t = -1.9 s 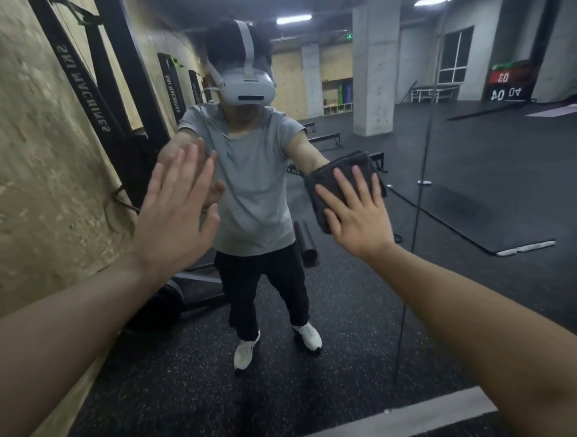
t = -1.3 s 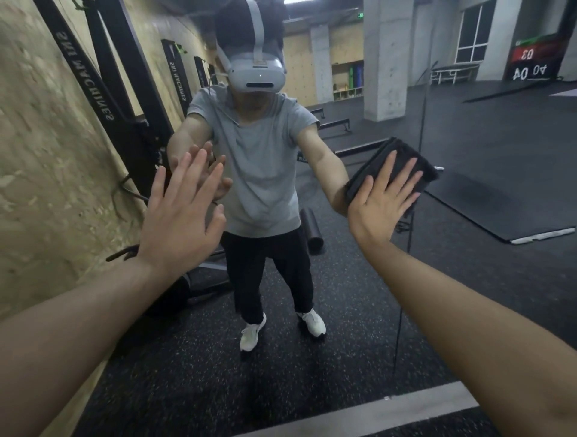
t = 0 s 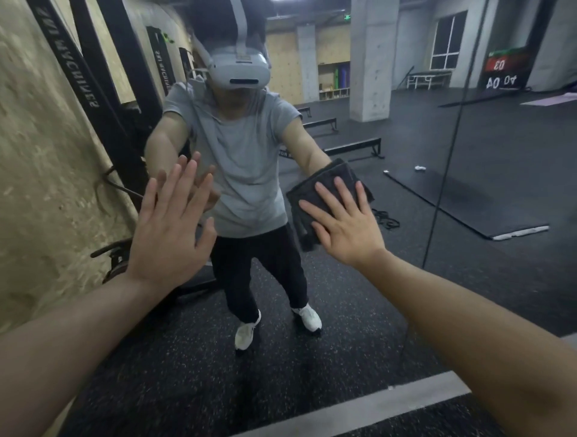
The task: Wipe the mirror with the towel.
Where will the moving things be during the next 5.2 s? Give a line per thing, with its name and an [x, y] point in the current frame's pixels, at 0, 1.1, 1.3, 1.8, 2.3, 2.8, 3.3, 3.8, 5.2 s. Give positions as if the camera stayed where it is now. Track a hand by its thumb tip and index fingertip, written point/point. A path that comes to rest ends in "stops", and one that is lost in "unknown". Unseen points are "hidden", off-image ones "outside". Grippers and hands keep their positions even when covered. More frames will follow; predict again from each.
dark gray folded towel: [328, 200] [297, 220] [217, 236] [248, 248] [388, 224] [389, 235] [229, 270] [306, 268] [335, 253]
left hand: [205, 216]/[203, 169] [156, 245]/[147, 201] [124, 259]/[114, 215] [172, 262]/[167, 219] [266, 249]/[264, 209] [230, 269]/[226, 227] [152, 289]/[149, 247] [205, 305]/[192, 267] [250, 305]/[242, 274]
right hand: [316, 218]/[306, 195] [278, 226]/[295, 202] [194, 260]/[188, 227] [240, 269]/[224, 253] [371, 238]/[373, 214] [378, 233]/[395, 221] [207, 289]/[202, 263] [295, 286]/[285, 272] [324, 271]/[315, 251]

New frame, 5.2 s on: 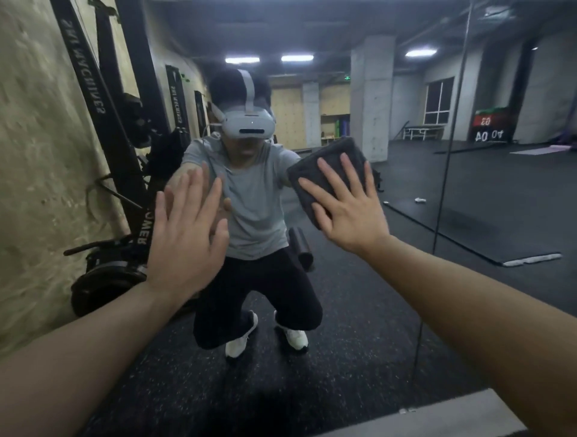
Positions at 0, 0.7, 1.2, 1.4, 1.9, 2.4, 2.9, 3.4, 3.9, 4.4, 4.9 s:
dark gray folded towel: [332, 177] [345, 210] [226, 238] [272, 245] [418, 245] [341, 244] [178, 208] [235, 225] [178, 232] [254, 327] [233, 305]
left hand: [219, 220]/[212, 176] [220, 244]/[210, 202] [183, 282]/[164, 241] [223, 279]/[205, 238] [294, 285]/[292, 247] [222, 284]/[201, 249] [158, 298]/[130, 262] [164, 291]/[132, 253] [140, 293]/[112, 257] [199, 327]/[185, 293] [194, 327]/[183, 296]
right hand: [318, 202]/[307, 175] [316, 218]/[329, 188] [211, 269]/[194, 245] [261, 274]/[248, 251] [399, 248]/[413, 222] [313, 251]/[324, 220] [158, 245]/[139, 215] [214, 250]/[201, 217] [169, 268]/[146, 243] [254, 352]/[233, 339] [222, 332]/[208, 308]

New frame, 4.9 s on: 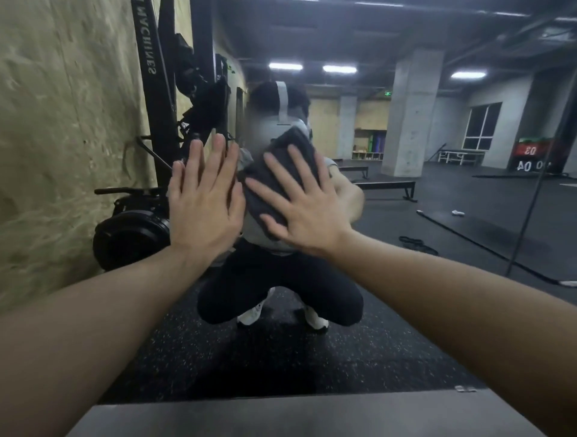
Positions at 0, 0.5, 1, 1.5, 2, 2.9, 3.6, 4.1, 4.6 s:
dark gray folded towel: [284, 176] [398, 152] [529, 168] [532, 102] [506, 217] [425, 217] [463, 220] [303, 221] [407, 222]
left hand: [235, 186]/[227, 145] [290, 180]/[292, 135] [342, 190]/[345, 150] [440, 186]/[439, 150] [433, 227]/[434, 191] [391, 223]/[391, 183] [359, 229]/[361, 188] [254, 230]/[254, 182] [257, 241]/[254, 192]
right hand: [264, 209]/[254, 172] [373, 174]/[375, 135] [513, 158]/[545, 146] [499, 102]/[526, 66] [481, 221]/[499, 191] [398, 240]/[399, 207] [435, 219]/[469, 198] [285, 251]/[281, 215] [377, 231]/[395, 191]

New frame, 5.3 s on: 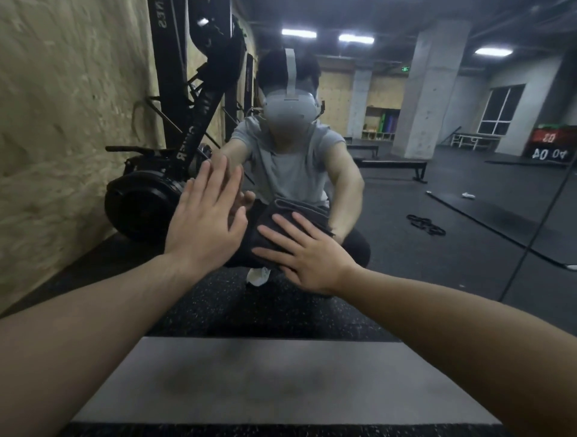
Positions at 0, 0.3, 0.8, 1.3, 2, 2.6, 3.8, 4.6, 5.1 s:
dark gray folded towel: [287, 234] [323, 171] [266, 258] [322, 236] [382, 241] [510, 268] [398, 288] [424, 319] [466, 322]
left hand: [241, 205]/[233, 162] [238, 203]/[232, 160] [240, 218]/[232, 176] [254, 263]/[248, 221] [346, 250]/[347, 210] [414, 269]/[418, 235] [329, 316]/[333, 278] [367, 359]/[374, 330] [358, 357]/[364, 329]
right hand: [282, 261]/[258, 239] [303, 200]/[292, 164] [261, 287]/[236, 264] [310, 258]/[294, 235] [361, 258]/[357, 233] [492, 267]/[515, 248] [384, 304]/[375, 284] [407, 335]/[404, 315] [453, 336]/[441, 321]

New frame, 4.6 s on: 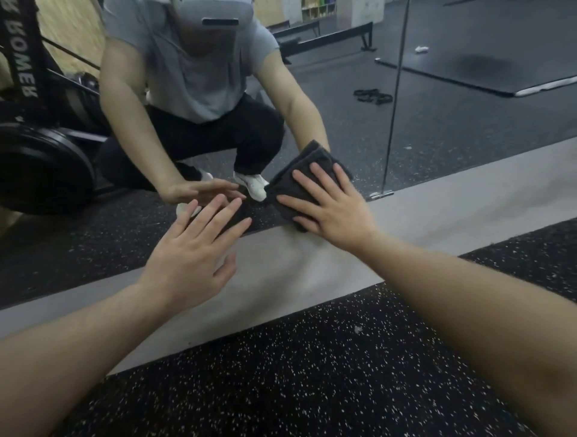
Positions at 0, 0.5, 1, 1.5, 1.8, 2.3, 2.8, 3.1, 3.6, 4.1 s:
dark gray folded towel: [309, 183] [363, 170] [157, 225] [209, 210] [111, 236] [76, 167] [59, 210] [82, 177] outside [6, 86]
left hand: [232, 252]/[242, 216] [228, 253]/[236, 219] [100, 274]/[109, 229] [57, 274]/[59, 224] outside outside outside outside outside outside
right hand: [295, 209]/[282, 186] [355, 193]/[334, 180] [163, 259]/[128, 246] [210, 235]/[182, 226] [130, 266]/[84, 262] [84, 201]/[39, 190] [79, 239]/[28, 238] [101, 210]/[50, 200] outside [34, 137]/outside

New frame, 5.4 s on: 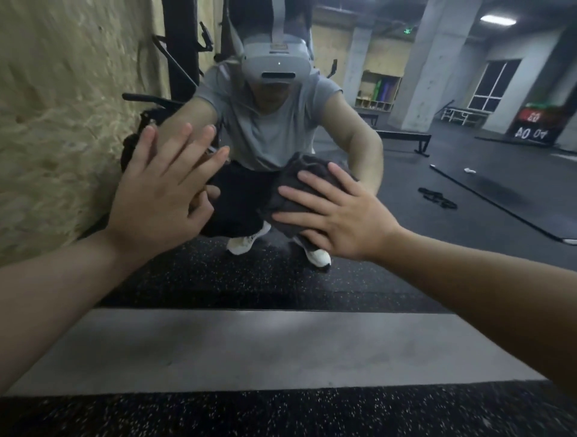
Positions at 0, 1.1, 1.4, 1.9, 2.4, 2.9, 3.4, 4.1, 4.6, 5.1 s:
dark gray folded towel: [309, 196] [307, 148] [457, 145] [289, 110] [261, 213] [247, 273] [236, 119] [239, 283] [387, 289] [302, 268]
left hand: [201, 184]/[216, 143] [211, 157]/[230, 93] [236, 141]/[242, 82] [181, 155]/[180, 91] [199, 221]/[215, 170] [185, 274]/[204, 223] [151, 204]/[154, 133] [185, 281]/[206, 229] [270, 289]/[290, 244] [216, 275]/[239, 223]
right hand: [304, 221]/[279, 201] [293, 176]/[269, 144] [423, 170]/[420, 131] [267, 149]/[244, 104] [254, 248]/[227, 221] [252, 296]/[225, 285] [219, 165]/[193, 123] [245, 308]/[216, 295] [388, 307]/[365, 293] [303, 294]/[277, 281]

